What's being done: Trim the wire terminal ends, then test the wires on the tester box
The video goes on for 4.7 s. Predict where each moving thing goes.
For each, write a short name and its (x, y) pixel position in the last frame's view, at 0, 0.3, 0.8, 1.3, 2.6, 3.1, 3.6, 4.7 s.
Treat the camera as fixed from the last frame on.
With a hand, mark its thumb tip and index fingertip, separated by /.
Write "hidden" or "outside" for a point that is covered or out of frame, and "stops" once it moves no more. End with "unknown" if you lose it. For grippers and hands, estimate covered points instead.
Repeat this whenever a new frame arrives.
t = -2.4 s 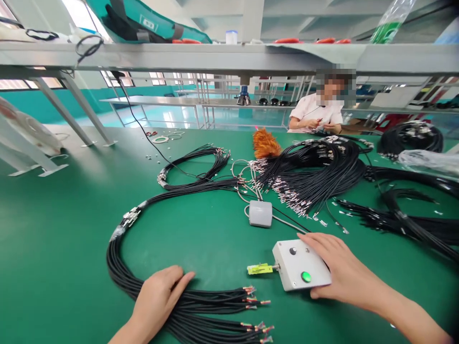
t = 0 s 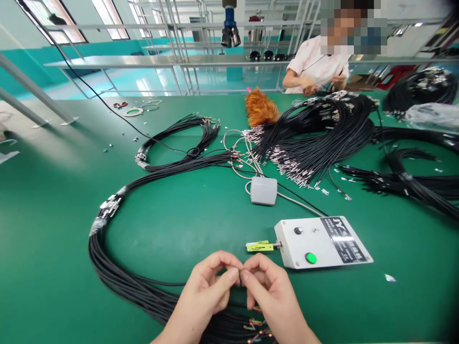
black cable with stripped end: (176, 284) (174, 284) (177, 285) (176, 285) (174, 287) (176, 287) (179, 289) (181, 275)
left hand: (240, 264)/(240, 268) (240, 271)/(240, 274) (240, 287)/(243, 298) (239, 289)/(245, 296) (238, 278)/(245, 266) (236, 278)/(243, 283) (240, 273)/(243, 288) (242, 243)/(243, 254)
right hand: (238, 270)/(242, 281) (242, 273)/(242, 283) (262, 289)/(259, 284) (252, 282)/(248, 290) (242, 270)/(241, 278) (252, 276)/(246, 285) (250, 280)/(254, 286) (269, 244)/(271, 252)

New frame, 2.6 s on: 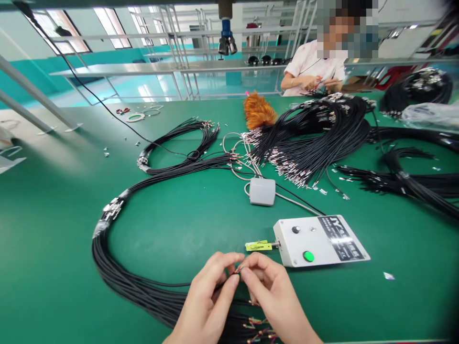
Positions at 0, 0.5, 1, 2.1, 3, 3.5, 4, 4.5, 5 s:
black cable with stripped end: (176, 285) (177, 285) (181, 287) (183, 274) (183, 272) (183, 271) (173, 280) (163, 247) (178, 244)
left hand: (237, 276)/(244, 264) (235, 276)/(242, 280) (239, 272)/(243, 286) (242, 243)/(243, 253) (243, 243)/(244, 253) (244, 244)/(243, 255) (233, 247)/(234, 258) (200, 215)/(198, 217) (248, 277)/(253, 285)
right hand: (240, 268)/(241, 276) (251, 274)/(245, 282) (249, 278)/(253, 284) (269, 244)/(270, 251) (268, 247)/(267, 250) (335, 267)/(326, 264) (320, 283)/(313, 282) (297, 306)/(287, 307) (282, 299)/(276, 298)

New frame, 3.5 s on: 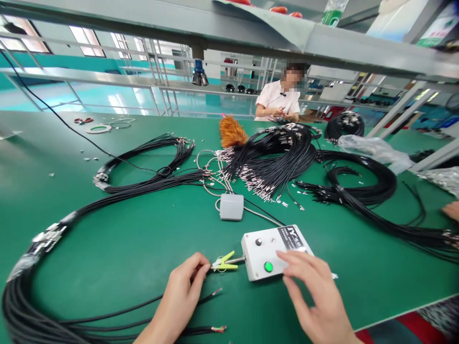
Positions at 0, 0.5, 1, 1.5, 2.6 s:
black cable with stripped end: (136, 307) (121, 320) (112, 280) (133, 273) (133, 273)
black cable with stripped end: (140, 323) (140, 323) (140, 323) (138, 320) (117, 342)
left hand: (210, 264)/(208, 276) (198, 269)/(198, 281) (163, 237)/(161, 239) (212, 300)/(217, 308) (202, 304)/(207, 311)
right hand: (288, 274)/(280, 272) (278, 292)/(272, 293) (258, 322)/(249, 326) (244, 317)/(238, 317) (209, 290)/(209, 301)

